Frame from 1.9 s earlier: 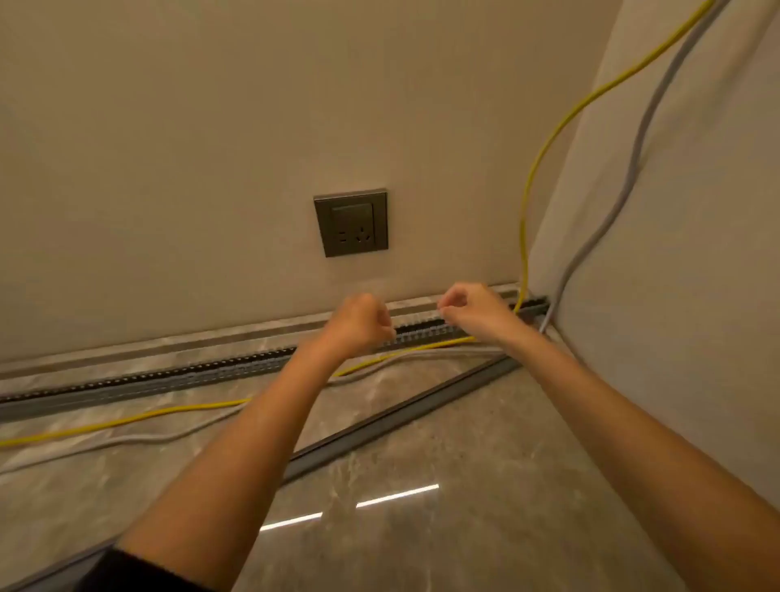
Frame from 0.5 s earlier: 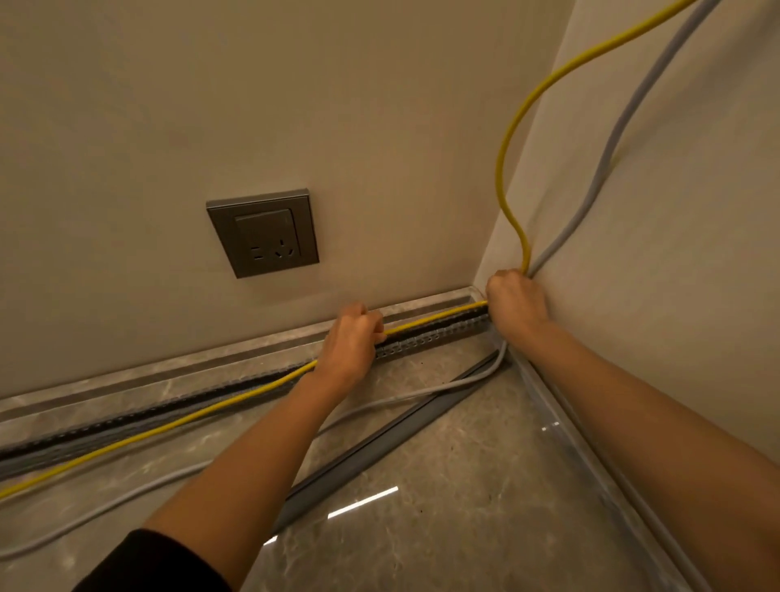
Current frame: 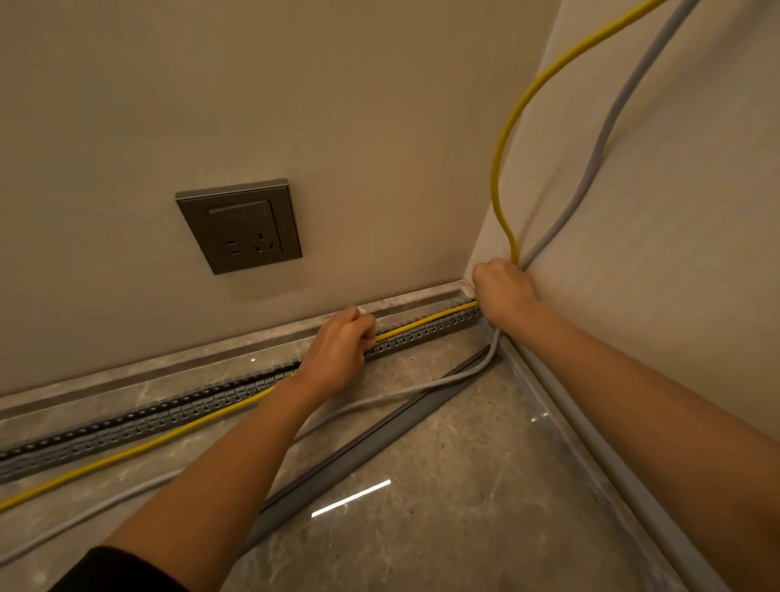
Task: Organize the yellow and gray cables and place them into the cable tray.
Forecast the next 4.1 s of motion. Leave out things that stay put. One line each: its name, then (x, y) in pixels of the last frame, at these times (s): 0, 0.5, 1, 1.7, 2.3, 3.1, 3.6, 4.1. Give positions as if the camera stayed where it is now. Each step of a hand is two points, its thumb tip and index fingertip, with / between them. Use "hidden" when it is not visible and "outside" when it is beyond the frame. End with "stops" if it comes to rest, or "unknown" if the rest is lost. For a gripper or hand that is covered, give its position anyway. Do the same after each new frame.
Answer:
yellow cable: (422, 322) (413, 324) (399, 338) (400, 350) (400, 350) (377, 335) (382, 332) (397, 333)
gray cable: (439, 382) (439, 382) (439, 382) (436, 407) (415, 334) (406, 323) (413, 324) (423, 327)
left hand: (362, 338)/(364, 343) (354, 331)/(358, 336) (336, 346)/(333, 348) (378, 404)/(375, 398) (342, 333)/(342, 333) (326, 346)/(333, 346) (342, 380)/(354, 356) (355, 393)/(368, 370)
right hand: (493, 283)/(484, 276) (484, 283)/(478, 271) (475, 296)/(469, 294) (485, 365)/(470, 366) (457, 315)/(461, 316) (459, 296)/(447, 293) (480, 332)/(475, 331) (465, 340)/(462, 330)

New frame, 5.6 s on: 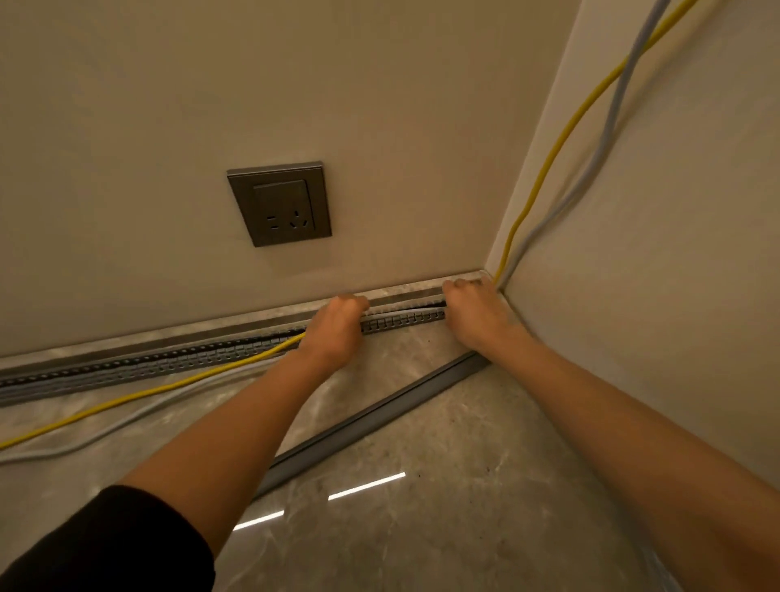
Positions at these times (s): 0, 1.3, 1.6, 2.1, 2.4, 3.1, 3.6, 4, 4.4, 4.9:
yellow cable: (396, 314) (279, 335) (285, 332) (292, 326) (293, 330) (274, 336) (202, 350) (198, 350) (203, 350) (215, 354)
gray cable: (408, 311) (320, 328) (320, 321) (322, 324) (325, 322) (307, 325) (246, 337) (250, 339) (251, 341) (256, 344)
left hand: (349, 319)/(362, 311) (266, 329)/(280, 321) (284, 328)/(287, 320) (278, 318)/(287, 318) (284, 326)/(294, 317) (265, 338)/(285, 320) (205, 339)/(217, 325) (212, 344)/(226, 332) (218, 346)/(230, 334) (222, 342)/(231, 335)
right hand: (456, 302)/(450, 290) (360, 315)/(354, 312) (360, 312)/(353, 311) (355, 327)/(351, 314) (357, 331)/(356, 319) (333, 332)/(341, 322) (273, 333)/(271, 329) (272, 330)/(274, 326) (279, 347)/(272, 330) (285, 346)/(273, 335)

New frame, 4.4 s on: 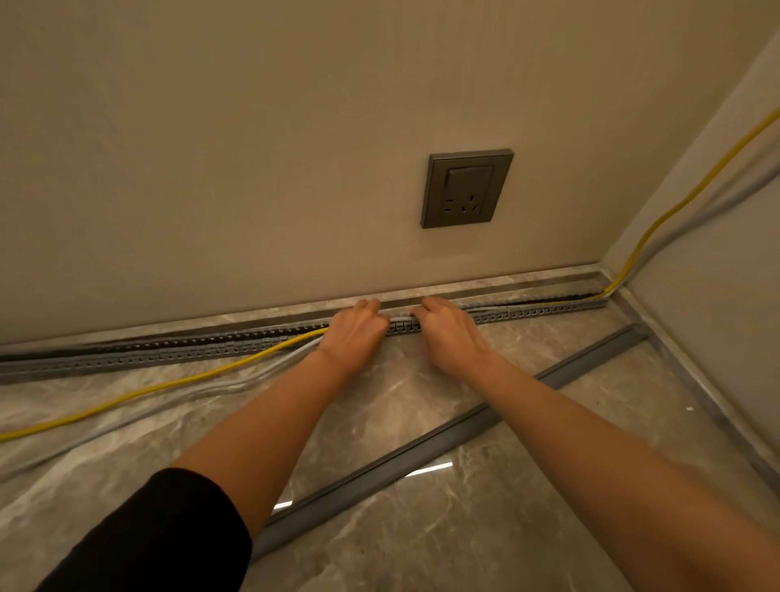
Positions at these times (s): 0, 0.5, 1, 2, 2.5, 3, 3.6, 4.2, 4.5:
yellow cable: (402, 320) (405, 323) (408, 324) (380, 328) (320, 331) (317, 333) (310, 337) (233, 344) (208, 349)
gray cable: (402, 317) (405, 321) (408, 322) (380, 326) (320, 325) (317, 333) (311, 332) (233, 339) (209, 339)
left hand: (377, 320)/(378, 310) (381, 317)/(382, 311) (380, 319)/(384, 311) (338, 323)/(342, 314) (275, 335)/(285, 319) (280, 326)/(287, 319) (269, 338)/(287, 323) (183, 345)/(192, 329) (180, 359)/(182, 337)
right hand: (431, 325)/(417, 309) (433, 324)/(414, 314) (437, 328)/(419, 312) (417, 322)/(404, 312) (358, 330)/(348, 322) (350, 328)/(346, 322) (344, 334)/(337, 317) (266, 342)/(259, 331) (244, 350)/(239, 334)

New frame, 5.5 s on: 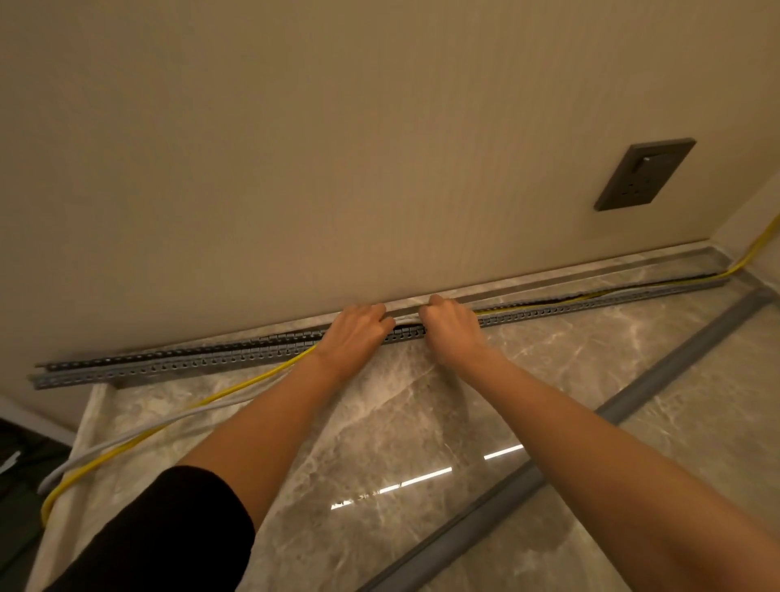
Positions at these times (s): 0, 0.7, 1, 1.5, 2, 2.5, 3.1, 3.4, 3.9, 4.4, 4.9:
yellow cable: (409, 325) (410, 327) (411, 326) (409, 327) (340, 339) (314, 341) (310, 340) (308, 340) (313, 340) (320, 339) (254, 348)
gray cable: (409, 323) (410, 326) (411, 323) (409, 319) (340, 336) (313, 334) (309, 335) (307, 336) (312, 337) (319, 338) (254, 346)
left hand: (368, 341)/(362, 355) (379, 329)/(394, 319) (376, 335)/(381, 341) (380, 332)/(387, 321) (310, 344)/(313, 333) (275, 340)/(293, 325) (262, 340)/(277, 333) (249, 380)/(261, 368) (248, 389)/(265, 378) (285, 356)/(290, 352) (238, 348)/(218, 338)
right hand: (438, 315)/(430, 312) (429, 328)/(424, 322) (434, 338)/(422, 319) (428, 322)/(429, 319) (367, 334)/(354, 319) (346, 337)/(330, 321) (350, 329)/(335, 321) (348, 327)/(338, 328) (345, 330)/(340, 325) (338, 347)/(339, 333) (286, 348)/(279, 332)

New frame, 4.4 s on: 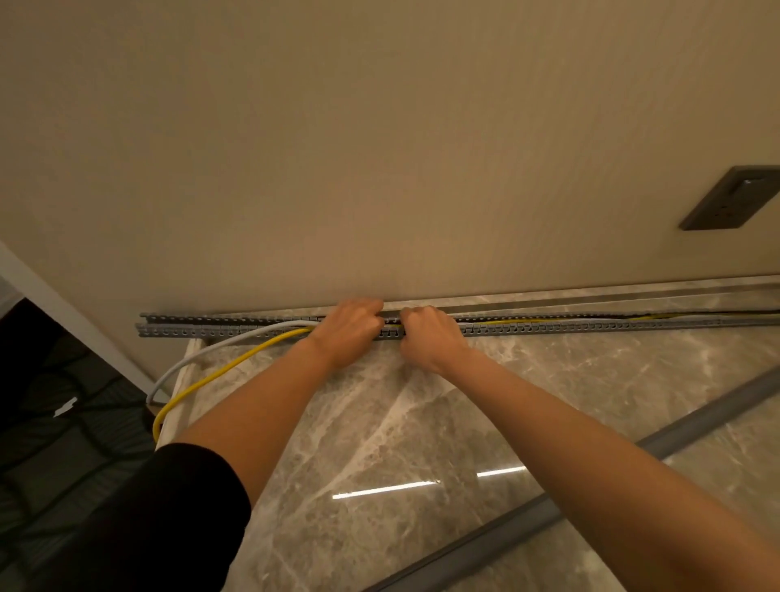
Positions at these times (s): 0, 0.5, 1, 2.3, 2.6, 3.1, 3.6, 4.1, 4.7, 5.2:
yellow cable: (392, 323) (333, 324) (310, 328) (326, 334) (297, 330) (249, 333) (248, 328) (240, 328) (241, 328) (231, 323)
gray cable: (392, 322) (333, 321) (310, 326) (326, 335) (297, 326) (249, 327) (248, 319) (236, 332) (234, 332) (231, 316)
gray slotted cable tray: (512, 327) (512, 327) (512, 327) (512, 327) (512, 327) (512, 327) (512, 327) (512, 327) (512, 327) (490, 332)
left hand: (359, 335)/(363, 332) (320, 321)/(301, 310) (261, 325)/(280, 312) (298, 333)/(301, 322) (252, 332)/(266, 318) (211, 340)/(218, 323) (196, 320)/(207, 302) (169, 350)/(156, 327) (177, 364)/(164, 386) (148, 325)/(160, 315)
right hand: (411, 332)/(410, 320) (363, 327)/(355, 312) (350, 328)/(329, 319) (359, 327)/(346, 323) (340, 335)/(330, 324) (275, 333)/(269, 320) (282, 334)/(274, 312) (289, 330)/(281, 328) stops

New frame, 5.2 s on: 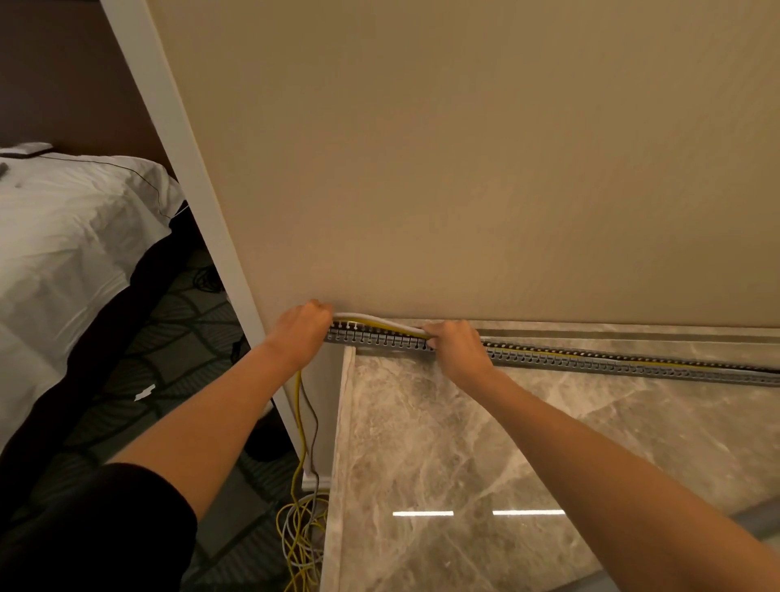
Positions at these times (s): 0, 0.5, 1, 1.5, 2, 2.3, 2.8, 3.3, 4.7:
yellow cable: (384, 327) (396, 333) (429, 336) (440, 338) (423, 338) (415, 340) (386, 334) (390, 333) (662, 361)
gray cable: (384, 321) (397, 325) (429, 333) (440, 335) (423, 338) (414, 342) (386, 334) (390, 334) (660, 364)
left hand: (317, 321)/(322, 313) (336, 327)/(334, 317) (375, 317)/(386, 312) (395, 332)/(406, 323) (376, 331)/(383, 319) (380, 334)/(376, 328) (322, 332)/(316, 325) (327, 339)/(326, 334) (627, 361)/(619, 346)
right hand: (436, 335)/(427, 338) (448, 338)/(433, 324) (474, 342)/(468, 330) (478, 344)/(465, 332) (461, 341)/(453, 333) (452, 341)/(445, 338) (431, 340)/(423, 337) (381, 327)/(372, 320) (722, 382)/(695, 361)

